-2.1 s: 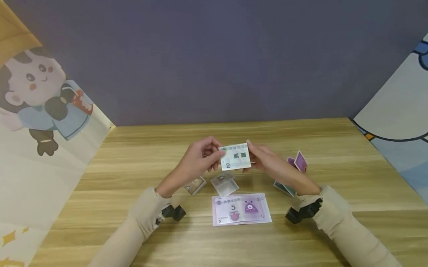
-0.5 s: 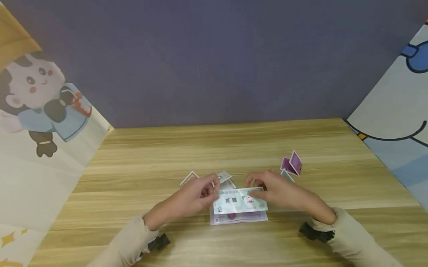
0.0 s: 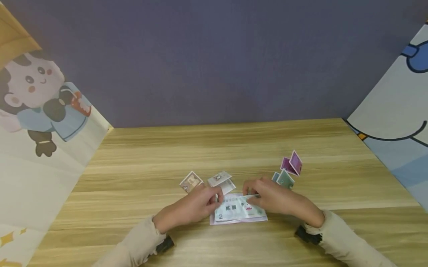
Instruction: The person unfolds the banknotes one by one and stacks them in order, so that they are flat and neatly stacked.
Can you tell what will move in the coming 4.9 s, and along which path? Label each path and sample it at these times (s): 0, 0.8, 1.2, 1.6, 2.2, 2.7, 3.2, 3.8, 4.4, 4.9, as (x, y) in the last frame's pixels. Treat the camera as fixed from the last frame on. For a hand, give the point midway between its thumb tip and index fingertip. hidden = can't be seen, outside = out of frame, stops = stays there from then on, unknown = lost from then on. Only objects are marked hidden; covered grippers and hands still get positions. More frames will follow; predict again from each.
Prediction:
left hand: (222, 207) (222, 208) (223, 209) (223, 209) (223, 210) (215, 189) (216, 177) (220, 186) (218, 183) (221, 179)
right hand: (248, 201) (249, 202) (248, 203) (247, 205) (247, 209) (244, 185) (231, 175) (228, 181) stops

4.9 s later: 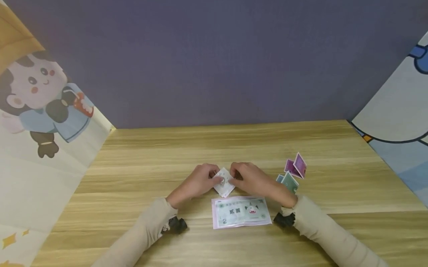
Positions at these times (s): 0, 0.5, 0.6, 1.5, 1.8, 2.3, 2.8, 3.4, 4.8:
whitish 1 banknote: (224, 182) (225, 164) (226, 163) (235, 177) (237, 180) (242, 206) (241, 211) (241, 212) (238, 198)
left hand: (224, 182) (223, 165) (224, 162) (229, 169) (220, 178) (227, 203) (226, 211) stops
right hand: (232, 181) (234, 161) (235, 159) (247, 168) (257, 173) (259, 197) (257, 202) (253, 205) (251, 206)

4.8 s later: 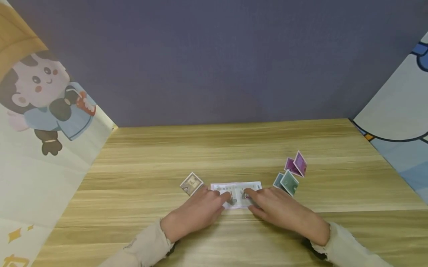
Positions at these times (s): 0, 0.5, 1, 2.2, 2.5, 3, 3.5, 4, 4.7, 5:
magenta banknote: (296, 164) (296, 164) (296, 164) (282, 160) (270, 162) (264, 165) (263, 153) (261, 159) (234, 171) (239, 171)
left hand: (227, 206) (228, 197) (230, 178) (260, 165) (261, 157) (261, 161) (258, 149) (256, 156) (222, 167) (218, 174)
right hand: (250, 204) (264, 180) (305, 152) (286, 155) (274, 156) (267, 157) (273, 154) (276, 153) (246, 171) (256, 167)

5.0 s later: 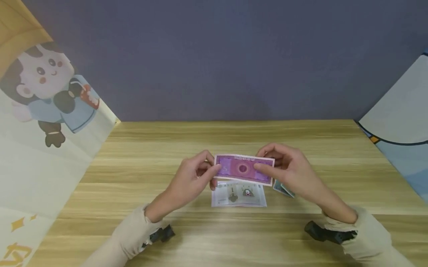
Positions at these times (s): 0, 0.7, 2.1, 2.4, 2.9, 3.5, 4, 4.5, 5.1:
magenta banknote: (243, 169) (243, 184) (237, 194) (237, 194) (237, 194) (240, 191) stops
dark green banknote: (284, 189) (284, 189) (284, 189) (284, 189) (284, 189) (284, 189) (287, 184) (284, 184) (274, 174)
left hand: (221, 171) (222, 188) (225, 200) (225, 200) (226, 202) (242, 195) (285, 196) (282, 210) (266, 166)
right hand: (259, 165) (252, 180) (250, 191) (250, 191) (250, 191) (287, 172) (289, 185) (284, 181) (275, 176)

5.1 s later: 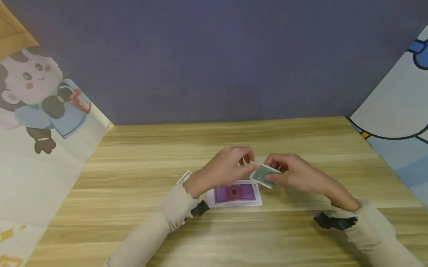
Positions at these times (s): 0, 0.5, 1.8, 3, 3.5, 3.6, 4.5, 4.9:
dark green banknote: (265, 176) (253, 180) (237, 185) (235, 194) stops
left hand: (259, 167) (248, 175) (219, 183) (216, 196) stops
right hand: (268, 177) (259, 174) (244, 179) (245, 189) (244, 193) (244, 193) (240, 199) (240, 202)

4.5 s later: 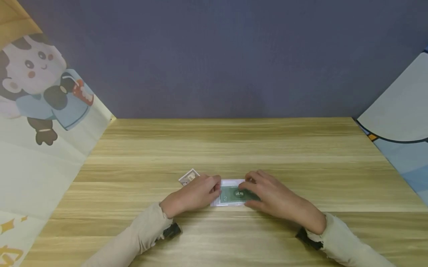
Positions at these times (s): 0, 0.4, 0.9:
left hand: (221, 194) (222, 196) (221, 176)

